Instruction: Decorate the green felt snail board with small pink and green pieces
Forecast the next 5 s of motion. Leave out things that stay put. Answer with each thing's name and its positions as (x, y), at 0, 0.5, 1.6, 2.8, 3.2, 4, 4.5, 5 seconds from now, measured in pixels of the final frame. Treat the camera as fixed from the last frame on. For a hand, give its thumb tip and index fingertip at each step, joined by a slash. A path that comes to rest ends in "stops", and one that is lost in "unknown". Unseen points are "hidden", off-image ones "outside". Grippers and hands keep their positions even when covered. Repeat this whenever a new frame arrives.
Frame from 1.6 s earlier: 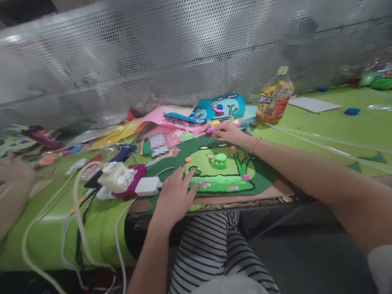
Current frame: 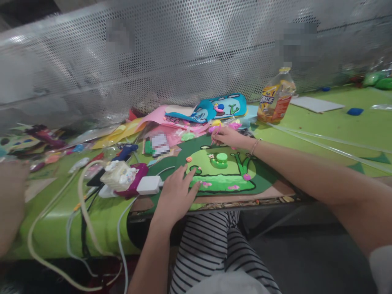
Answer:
thin pink sculpting stick: (213, 140) (212, 141) (220, 125) (218, 126) (217, 127) (218, 130) (216, 131) hidden
left hand: (198, 183)/(195, 170) (198, 182)/(192, 169) (198, 181)/(189, 168) (199, 179)/(192, 167) (201, 179)/(193, 168) (208, 180)/(200, 166) stops
right hand: (212, 137)/(214, 142) (212, 138)/(213, 143) (217, 123)/(215, 129) (214, 122)/(212, 131) (214, 124)/(213, 134) (213, 127)/(213, 136) (212, 132)/(214, 140) (212, 137)/(213, 145)

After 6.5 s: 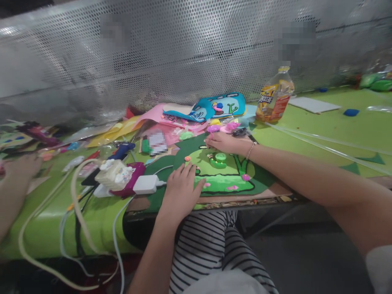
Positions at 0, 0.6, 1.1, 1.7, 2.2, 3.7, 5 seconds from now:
thin pink sculpting stick: hidden hidden hidden hidden hidden (214, 147) (210, 140)
right hand: (205, 141)/(210, 150) (205, 140)/(209, 150) (206, 139)/(212, 149) (207, 136)/(210, 146) (207, 136)/(211, 147) (215, 147)/(210, 147) (209, 135)/(210, 142)

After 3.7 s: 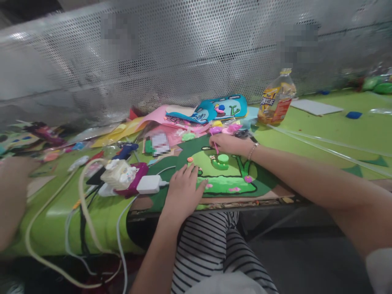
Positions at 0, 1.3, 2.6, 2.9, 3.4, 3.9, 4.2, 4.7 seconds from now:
thin pink sculpting stick: (216, 148) (213, 141) stops
right hand: (217, 148)/(212, 148) (211, 136)/(212, 143) (212, 141)/(214, 147) (211, 136)/(213, 144) (210, 139)/(212, 146) stops

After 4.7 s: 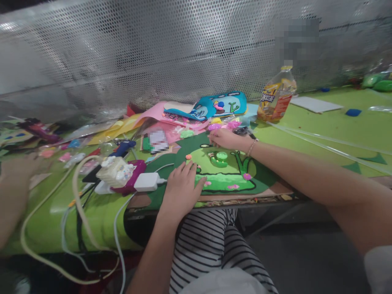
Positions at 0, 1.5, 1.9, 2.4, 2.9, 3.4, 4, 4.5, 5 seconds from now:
thin pink sculpting stick: (211, 140) (211, 141) (211, 141) (212, 128) (214, 136) (215, 137) (215, 131) (212, 140) (215, 143)
right hand: (209, 137)/(212, 145) (209, 139)/(213, 147) (209, 138)/(212, 145) (212, 129)/(212, 135) (216, 134)/(214, 139) (217, 135)/(217, 142) (214, 131)/(215, 138) (212, 136)/(212, 142) (214, 143)/(207, 145)

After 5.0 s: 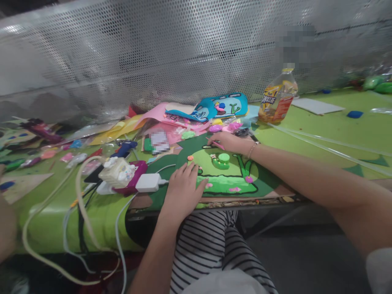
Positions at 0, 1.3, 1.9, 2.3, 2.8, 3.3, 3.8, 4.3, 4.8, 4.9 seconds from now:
right hand: (216, 144)/(208, 146) (220, 143)/(212, 146) (211, 133)/(211, 142) (212, 137)/(211, 143) stops

